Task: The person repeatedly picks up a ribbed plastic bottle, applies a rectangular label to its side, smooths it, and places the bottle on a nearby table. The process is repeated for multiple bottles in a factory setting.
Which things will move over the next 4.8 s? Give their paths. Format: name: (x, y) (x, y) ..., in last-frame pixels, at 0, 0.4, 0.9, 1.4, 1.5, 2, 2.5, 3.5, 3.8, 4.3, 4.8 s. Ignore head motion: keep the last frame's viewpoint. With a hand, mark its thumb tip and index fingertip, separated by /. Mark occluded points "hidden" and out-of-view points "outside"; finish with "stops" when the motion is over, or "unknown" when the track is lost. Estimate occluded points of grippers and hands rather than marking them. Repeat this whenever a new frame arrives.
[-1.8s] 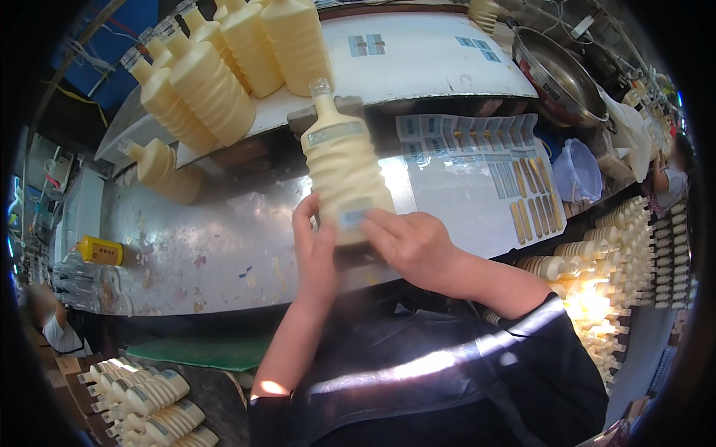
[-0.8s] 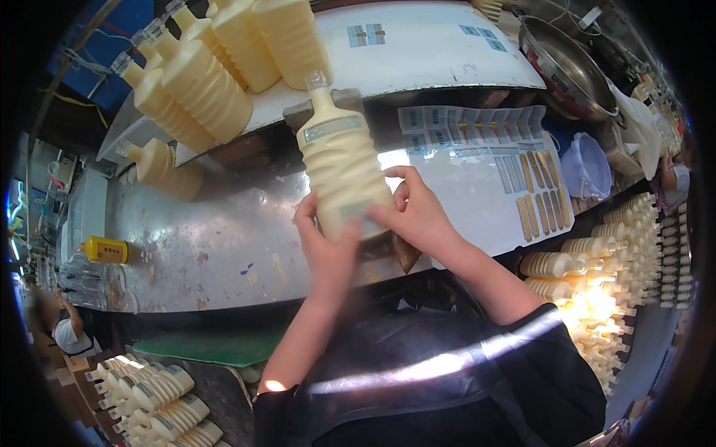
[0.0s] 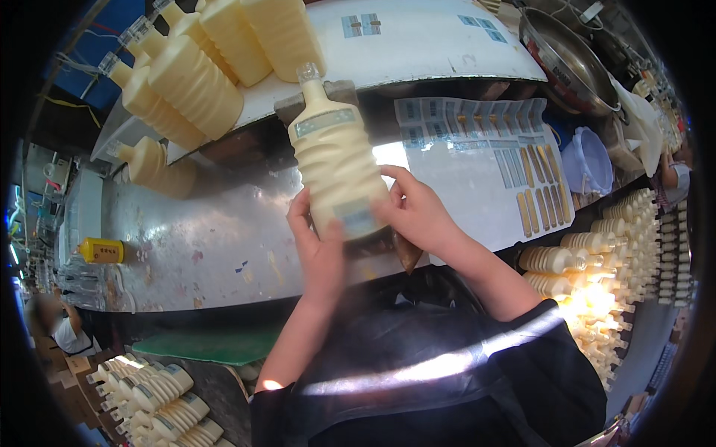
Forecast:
ribbed cream bottle: (337, 163) (337, 162) (338, 163) (337, 162) (336, 162) (338, 161) (336, 160) (334, 167) (331, 166) (318, 164) (333, 161)
brown scraper card: (407, 254) (403, 255) (403, 252) (381, 180) (382, 182) (388, 193) hidden hidden hidden (416, 191) (451, 244)
gold strip label: (524, 213) (524, 213) (524, 213) (524, 213) (524, 213) (524, 213) (524, 213) (524, 213) (524, 213) (524, 213) (508, 214)
left hand: (341, 216)/(304, 190) (348, 215)/(306, 188) (354, 215)/(307, 187) (347, 223)/(309, 190) (326, 219)/(307, 189) (340, 205)/(302, 186) (313, 206)/(308, 189) (343, 233)/(305, 199) (333, 232)/(304, 205) (327, 231)/(297, 203) (342, 230)/(328, 196)
right hand: (368, 207)/(379, 175) (364, 211)/(380, 175) (369, 203)/(380, 174) (376, 200)/(370, 181) (365, 246)/(355, 235) (395, 197)/(401, 171) (356, 257)/(348, 244) (379, 248)/(371, 239) (346, 262)/(334, 252) (426, 190)/(423, 175) (491, 260)/(497, 238)

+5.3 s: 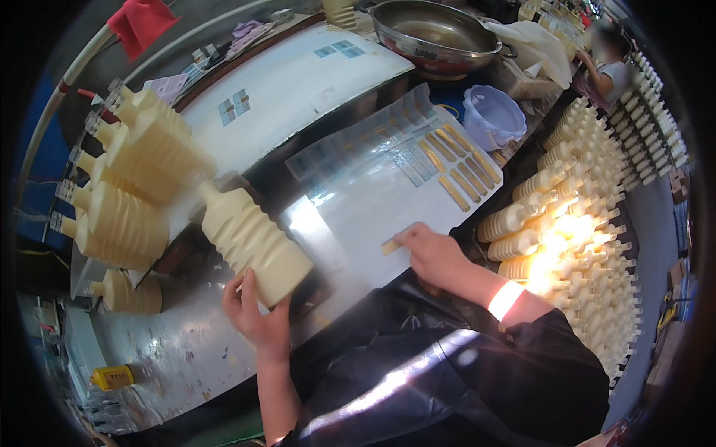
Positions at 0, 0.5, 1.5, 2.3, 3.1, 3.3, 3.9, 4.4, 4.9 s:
brown scraper card: (428, 285) (454, 267) (464, 269) (410, 287) (291, 233) (288, 233) (287, 235) (287, 235) (293, 230)
gold strip label: (392, 245) (412, 235) (419, 243) (351, 266) (229, 216) stops
left hand: (285, 288)/(251, 270) (295, 286)/(260, 267) (272, 275)/(225, 254) (345, 281)/(338, 249) (219, 231)/(221, 243) stops
right hand: (420, 251)/(404, 233) (436, 236)/(441, 245) (439, 232)/(448, 245) (362, 252)/(361, 254) (247, 205)/(258, 208) (244, 205)/(256, 209) (245, 202)/(256, 209) (244, 204)/(255, 209) (250, 199)/(256, 200)

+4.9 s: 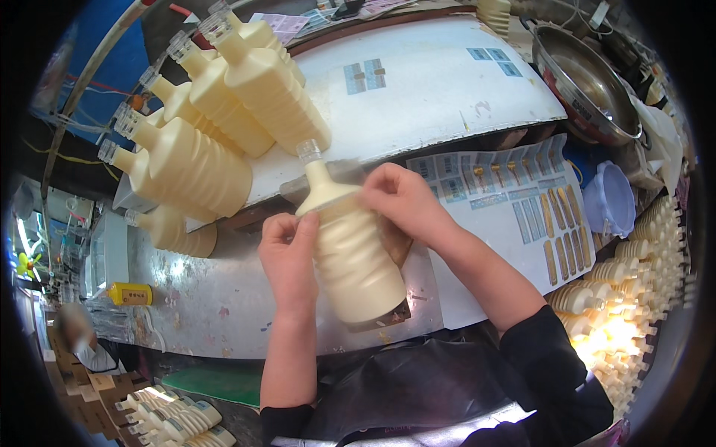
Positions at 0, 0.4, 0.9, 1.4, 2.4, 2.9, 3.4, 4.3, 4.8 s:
brown scraper card: (395, 244) (395, 242) (391, 245) (393, 242) (385, 185) (382, 236) (391, 247) (402, 244) (395, 248)
left hand: (311, 217)/(305, 232) (307, 218)/(303, 231) (309, 217)/(305, 231) (312, 215)/(307, 230) (311, 215)/(308, 230) (287, 208)/(300, 206) (302, 206)/(323, 204) (304, 209)/(318, 202) (308, 206)/(319, 203)
right hand: (360, 192)/(365, 193) (355, 191)/(354, 191) (350, 192)/(356, 193) (355, 188)/(357, 190) (376, 181)/(378, 156) (364, 182)/(366, 172) (351, 199)/(361, 187) (365, 198)/(368, 189) (360, 200)/(366, 190)

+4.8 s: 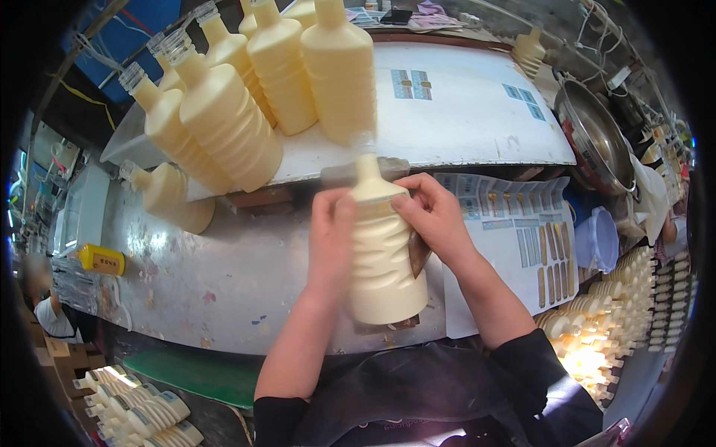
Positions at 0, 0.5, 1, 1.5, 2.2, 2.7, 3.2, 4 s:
brown scraper card: (418, 253) (421, 252) (423, 253) (422, 257) (412, 253) (379, 180) (409, 188) (354, 231)
left hand: (343, 196)/(351, 196) (330, 204)/(343, 190) (357, 201)/(352, 193) (320, 199)/(335, 190) (342, 195)/(342, 189) (346, 205)/(350, 198) (340, 206)/(353, 204) (323, 208)/(353, 194)
right hand: (394, 201)/(397, 192) (398, 200)/(398, 191) (403, 193)/(399, 188) (405, 206)/(386, 192) (391, 192)/(378, 192) (386, 186)/(390, 158) (415, 191)/(420, 161) (379, 258)/(360, 241)

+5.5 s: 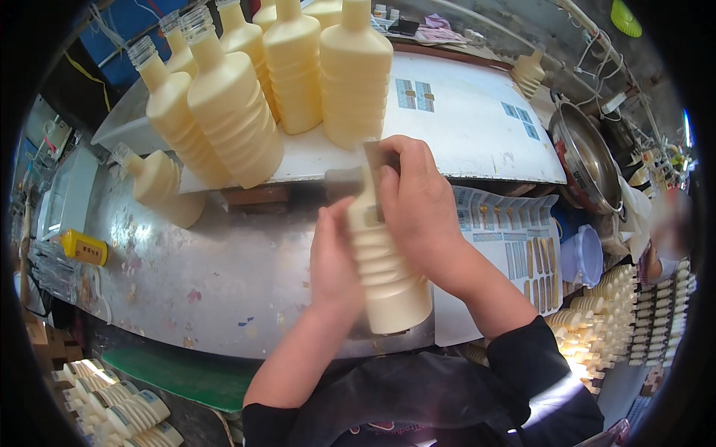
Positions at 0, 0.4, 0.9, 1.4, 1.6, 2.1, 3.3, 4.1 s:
brown scraper card: (379, 177) (392, 179) (367, 174) (410, 176) (388, 170) (364, 165) (459, 228) hidden
rectangular label with gold square: (424, 96) (424, 96) (424, 96) (424, 96) (424, 96) (424, 96) (449, 139) (383, 307)
left hand: (321, 209)/(355, 199) (341, 210)/(355, 204) (386, 259)/(348, 210) (388, 264)/(328, 212) (398, 264)/(332, 214) (395, 263)/(346, 208) (383, 290)/(329, 235) (379, 321)/(333, 262)
right hand: (382, 175)/(383, 148) (401, 174)/(400, 151) (375, 181)/(376, 158) (419, 173)/(422, 151) (402, 170)/(401, 150) (371, 190)/(374, 165) (445, 187)/(448, 165) (423, 322)/(407, 317)

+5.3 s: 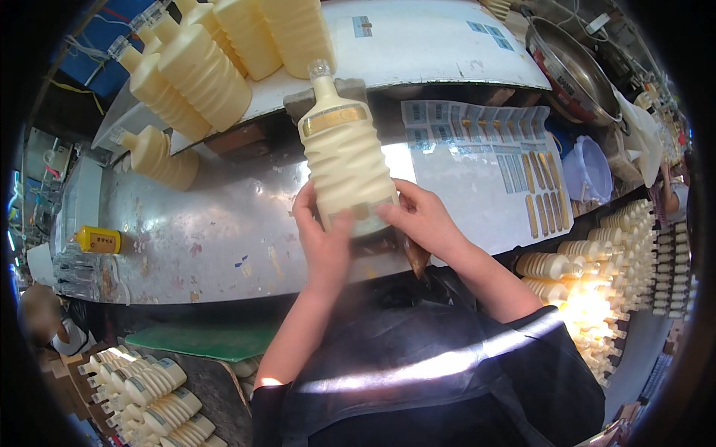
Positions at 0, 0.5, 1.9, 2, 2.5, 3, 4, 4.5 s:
brown scraper card: (416, 256) (415, 255) (422, 274) (419, 281) (426, 269) (420, 253) (376, 204) (391, 220)
left hand: (348, 209)/(314, 184) (335, 211)/(314, 182) (355, 231)/(313, 194) (357, 231)/(317, 193) (350, 233)/(307, 199) (333, 218)/(318, 191) (336, 214)/(307, 188) (326, 211)/(308, 190)
right hand: (379, 208)/(378, 187) (383, 201)/(378, 185) (406, 219)/(389, 195) (405, 224)/(386, 192) (404, 224)/(382, 191) (388, 204)/(375, 192) (381, 208)/(380, 187) (397, 211)/(402, 194)

